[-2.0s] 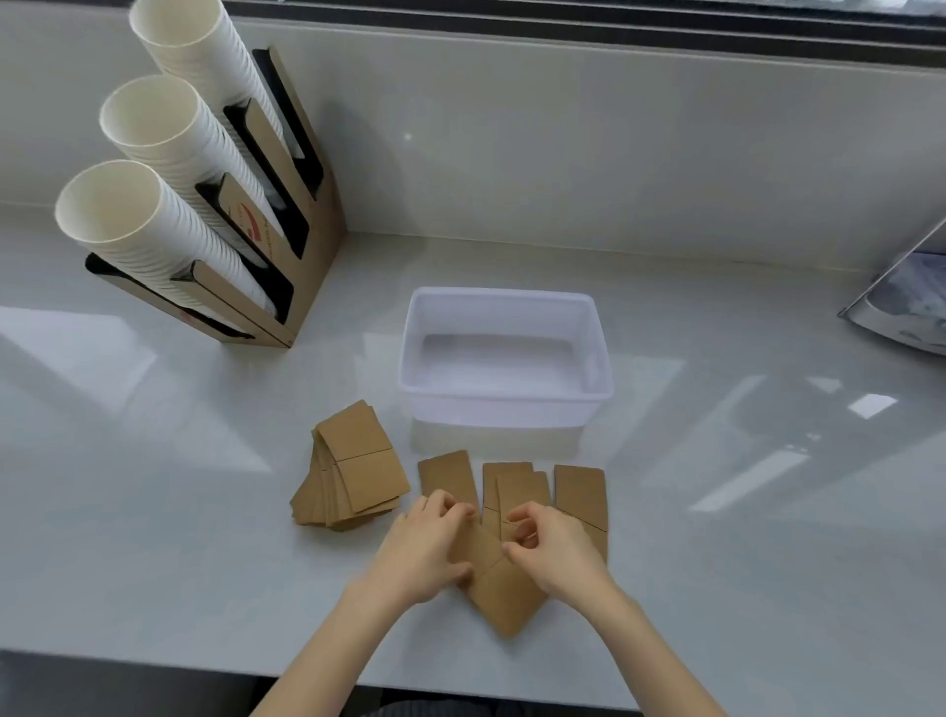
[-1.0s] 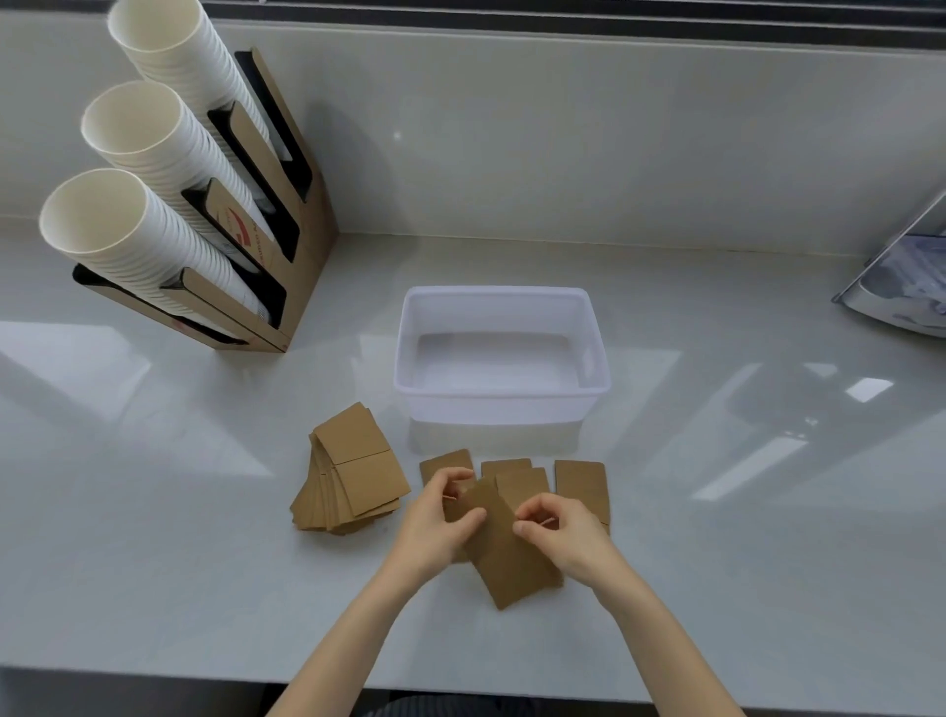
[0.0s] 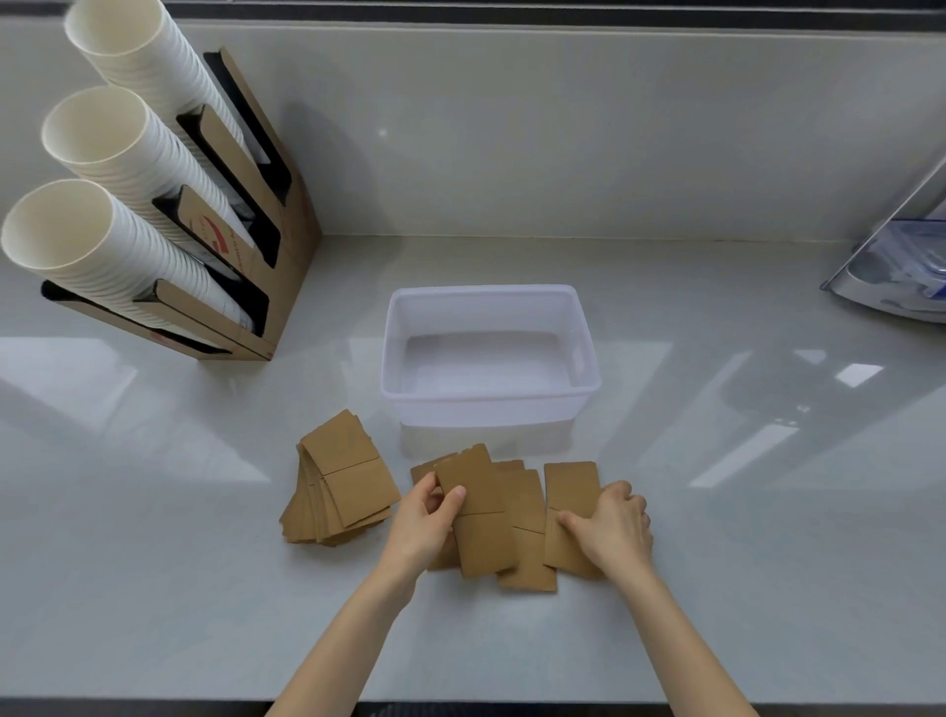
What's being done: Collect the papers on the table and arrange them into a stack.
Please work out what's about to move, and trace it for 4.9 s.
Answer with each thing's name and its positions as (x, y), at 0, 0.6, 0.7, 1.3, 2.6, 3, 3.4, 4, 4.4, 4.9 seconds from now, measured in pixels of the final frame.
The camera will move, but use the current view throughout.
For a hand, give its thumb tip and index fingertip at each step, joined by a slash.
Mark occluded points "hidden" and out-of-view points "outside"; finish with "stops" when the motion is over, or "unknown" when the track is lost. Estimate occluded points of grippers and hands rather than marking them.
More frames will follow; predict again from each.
stack of brown paper sleeves: (477, 512) (473, 512) (472, 513) (468, 521) (448, 527) (460, 529) (450, 532) (449, 531) (448, 532) (455, 527)
brown paper sleeve: (572, 517) (542, 486) (520, 492) (455, 522) hidden hidden hidden hidden hidden hidden
brown paper sleeve: (528, 531) (528, 531) (528, 531) (528, 531) (465, 514) hidden hidden hidden hidden hidden
brown paper sleeve: (508, 466) (508, 466) (508, 466) (508, 466) (508, 466) (508, 466) (500, 513) (507, 509) (512, 483) (456, 524)
left hand: (463, 477)/(471, 471) (454, 482)/(464, 476) (456, 484)/(466, 477) (458, 501)/(466, 481) (448, 493)/(464, 483) (455, 508)/(457, 489) (444, 508)/(447, 491) (443, 508)/(445, 491) (439, 508)/(444, 494) (452, 506)/(449, 490)
right hand: (564, 509)/(608, 495) (558, 469)/(559, 455) (541, 474)/(542, 459) (493, 492)/(496, 483) (504, 490)/(507, 486) (501, 492)/(500, 493) (474, 516)/(537, 492) (508, 509)/(542, 487) (537, 478)/(529, 469) (478, 513)/(479, 510)

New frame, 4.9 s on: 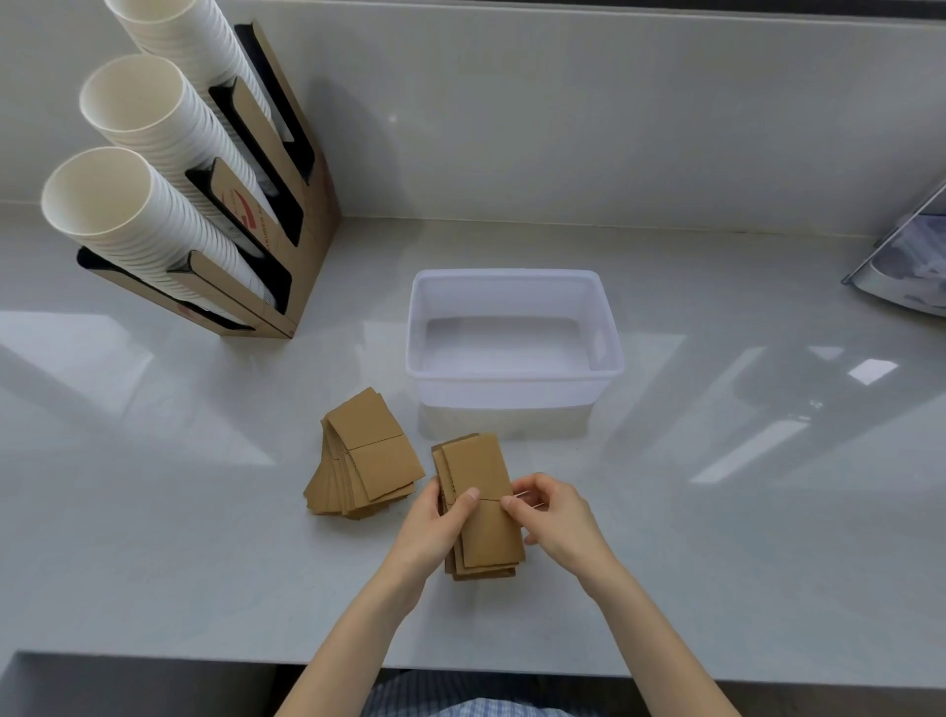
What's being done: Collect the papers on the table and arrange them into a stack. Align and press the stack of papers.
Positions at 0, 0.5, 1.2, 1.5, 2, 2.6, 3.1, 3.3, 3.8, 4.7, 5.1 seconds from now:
stack of brown paper sleeves: (479, 504) (446, 493) (417, 491) (425, 491) (456, 487) (466, 491) (466, 483) (462, 462) (407, 435) (372, 442) (370, 442)
brown paper sleeve: (447, 443) (447, 443) (453, 481) (473, 484) (497, 448) (457, 487) hidden hidden hidden hidden hidden
left hand: (477, 483)/(473, 469) (438, 474)/(433, 460) (408, 472)/(404, 459) (417, 472)/(412, 457) (446, 463)/(448, 453) (471, 471)/(465, 450) (468, 460)/(462, 443) (443, 447)/(440, 423) (374, 430)/(373, 405) (342, 433)/(323, 420) (338, 429)/(309, 427)
right hand: (502, 491)/(502, 489) (484, 482)/(503, 472) (458, 492)/(491, 462) (499, 468)/(491, 457) (527, 447)/(512, 435) (478, 481)/(486, 455) (473, 466)/(475, 453) (468, 452)/(468, 437) (414, 420)/(420, 407) (375, 426)/(396, 408) (372, 425)/(389, 416)

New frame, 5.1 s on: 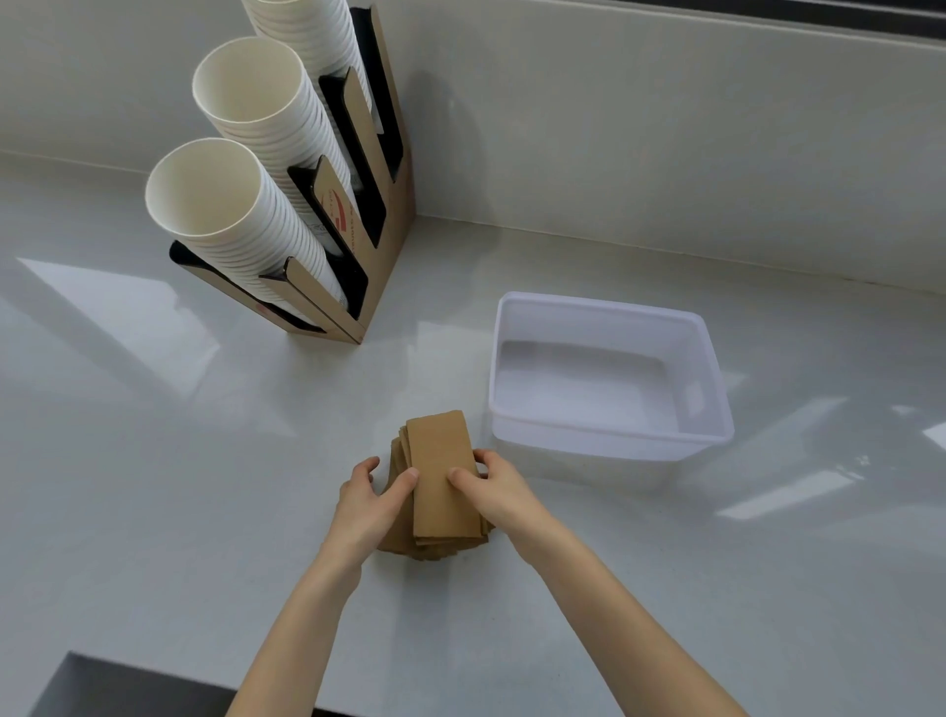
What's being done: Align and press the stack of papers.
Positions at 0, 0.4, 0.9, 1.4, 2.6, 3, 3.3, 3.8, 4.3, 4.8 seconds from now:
stack of brown paper sleeves: (442, 478) (438, 478) (445, 483) (487, 498) (600, 524) (583, 532) (575, 527) stops
fanned pile of brown paper sleeves: (406, 513) (430, 543) hidden hidden hidden hidden hidden hidden hidden hidden
left hand: (413, 461)/(376, 448) (416, 470)/(408, 471) (436, 475)/(441, 477) (489, 491)/(465, 458) (578, 551)/(606, 457) (571, 572)/(571, 457) (562, 574)/(511, 439) (572, 569)/(531, 467) (560, 502)/(531, 468) (532, 491)/(530, 469)
right hand: (450, 463)/(462, 449) (449, 465)/(450, 454) (446, 472)/(468, 453) (487, 497)/(508, 450) (588, 567)/(630, 455) (583, 569)/(610, 475) (586, 572)/(608, 481) (579, 570)/(621, 475) (573, 566)/(629, 475) (580, 528)/(615, 476)

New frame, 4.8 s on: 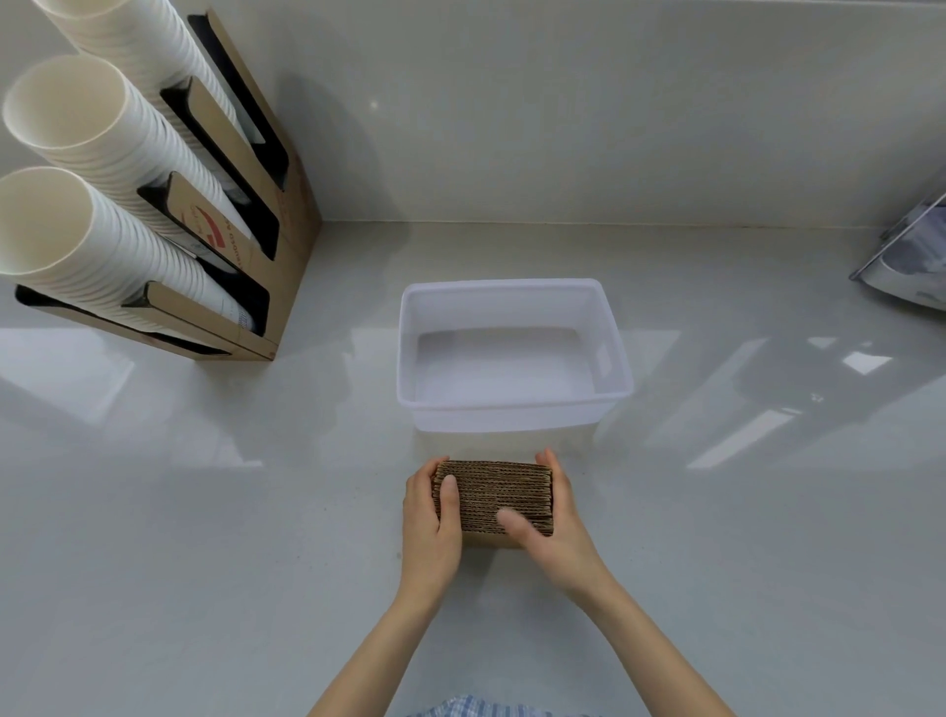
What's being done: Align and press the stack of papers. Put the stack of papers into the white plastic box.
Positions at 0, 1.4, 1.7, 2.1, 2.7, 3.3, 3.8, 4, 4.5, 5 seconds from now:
stack of brown paper sleeves: (495, 500) (497, 494) (498, 501) (502, 501) (513, 413) (518, 376) (528, 305) (502, 304) (457, 357) (438, 351)
left hand: (450, 476)/(450, 455) (493, 537)/(470, 448) (482, 546)/(459, 436) (481, 543)/(471, 471) (494, 451)/(479, 400) (504, 411)/(485, 378) (398, 343)/(405, 328) (390, 339)/(390, 326) (402, 338)/(408, 324) (401, 337)/(404, 325)
right hand: (496, 504)/(533, 448) (515, 530)/(530, 465) (515, 544)/(537, 447) (525, 537)/(524, 490) (531, 424)/(574, 354) (514, 384)/(497, 367) (515, 306)/(513, 300) (491, 304)/(498, 301) (446, 348)/(476, 358) (421, 339)/(442, 353)

